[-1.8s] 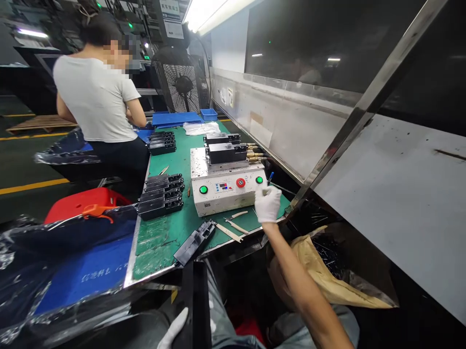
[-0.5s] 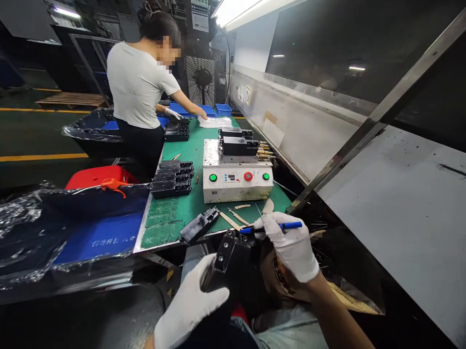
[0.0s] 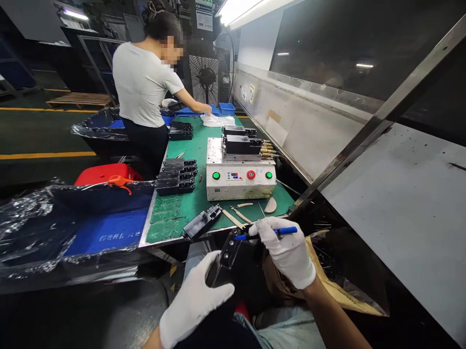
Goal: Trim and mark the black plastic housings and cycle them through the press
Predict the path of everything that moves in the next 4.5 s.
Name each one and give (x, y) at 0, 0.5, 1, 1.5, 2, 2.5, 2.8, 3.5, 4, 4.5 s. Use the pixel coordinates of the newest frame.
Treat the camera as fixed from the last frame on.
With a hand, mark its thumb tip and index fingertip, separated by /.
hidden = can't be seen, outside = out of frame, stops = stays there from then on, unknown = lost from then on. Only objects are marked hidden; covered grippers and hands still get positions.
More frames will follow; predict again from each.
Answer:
blue marker pen: (267, 234) (264, 244) (255, 252) (260, 286) (227, 309) (243, 300) (245, 293) (212, 309) (225, 291) (246, 221)
black plastic housing: (229, 271) (228, 269) (227, 262) (211, 238) (204, 229) (202, 226) (186, 224) (167, 239) (162, 243) (175, 270)
left hand: (229, 285)/(229, 256) (231, 280)/(230, 255) (233, 276)/(233, 255) (221, 237)/(219, 231) (211, 225)/(210, 221) (206, 221)/(207, 217) (184, 213)/(202, 210) (182, 229)/(184, 230) (181, 231)/(185, 232) (196, 249)/(203, 260)
right hand: (256, 219)/(251, 234) (253, 230)/(248, 246) (243, 239)/(244, 257) (249, 278)/(235, 275) (226, 301)/(212, 287) (239, 288)/(229, 282) (242, 285)/(232, 272) (209, 301)/(195, 291) (214, 288)/(209, 279) (240, 210)/(231, 218)

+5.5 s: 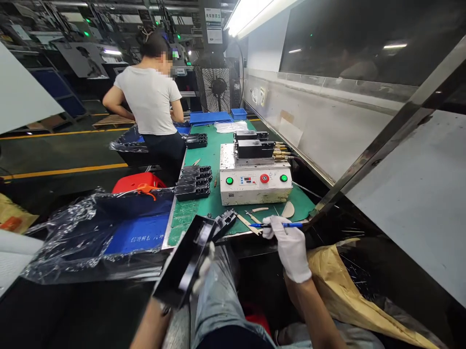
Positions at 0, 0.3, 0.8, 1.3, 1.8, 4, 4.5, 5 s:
blue marker pen: (277, 225) (284, 247) (290, 269) (252, 300) (238, 301) (268, 242) (267, 238) (271, 241)
black plastic housing: (184, 262) (192, 204) stops
black plastic housing: (222, 224) (222, 224) (224, 223) (218, 236) (216, 235) hidden hidden hidden
left hand: (201, 237)/(208, 250) (196, 212)/(192, 202) (228, 233)/(224, 219) (221, 226)/(219, 220) (223, 226)/(220, 219) unknown
right hand: (270, 216)/(264, 224) (275, 239)/(274, 245) (280, 260)/(272, 261) (241, 287)/(232, 278) (229, 291)/(218, 283) (259, 234)/(251, 238) (255, 230)/(247, 235) (259, 233)/(251, 238)

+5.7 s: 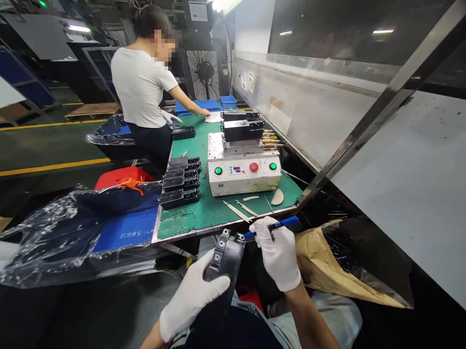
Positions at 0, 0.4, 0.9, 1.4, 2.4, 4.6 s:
blue marker pen: (271, 227) (264, 224) (255, 234) (249, 248) (259, 243) hidden
black plastic housing: (221, 279) (224, 276) (223, 267) (216, 264) (182, 213) (184, 185)
left hand: (232, 275)/(232, 256) (234, 281)/(237, 264) (232, 281)/(237, 259) (232, 279)/(234, 266) (192, 221)/(192, 206) (239, 123)/(237, 118)
right hand: (259, 221)/(252, 230) (252, 220)/(245, 230) (241, 231)/(238, 241) (232, 246)/(230, 255) (247, 237)/(242, 245) (258, 137)/(259, 125)

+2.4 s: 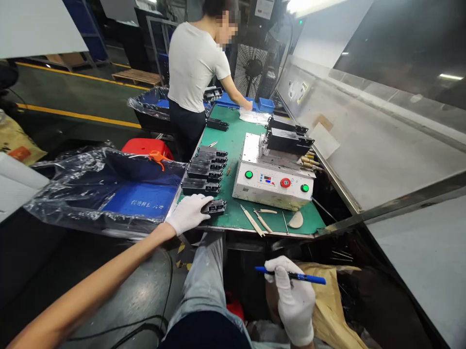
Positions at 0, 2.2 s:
black plastic housing: (206, 207) (215, 180)
left hand: (209, 216)/(213, 201) (285, 134)/(284, 128)
right hand: (278, 264)/(267, 269) (304, 156)/(308, 143)

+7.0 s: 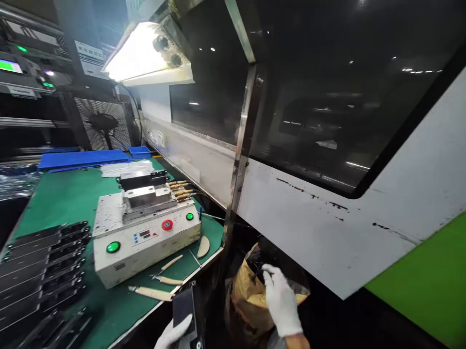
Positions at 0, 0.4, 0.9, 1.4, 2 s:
black plastic housing: (187, 318) (149, 226) (151, 196) stops
left hand: (191, 306)/(198, 286) (141, 226)/(133, 211) (134, 186)/(142, 184) unknown
right hand: (266, 276)/(261, 274) (159, 240)/(152, 213) (154, 198)/(143, 182) (141, 165)/(145, 165) (160, 176)/(164, 180)

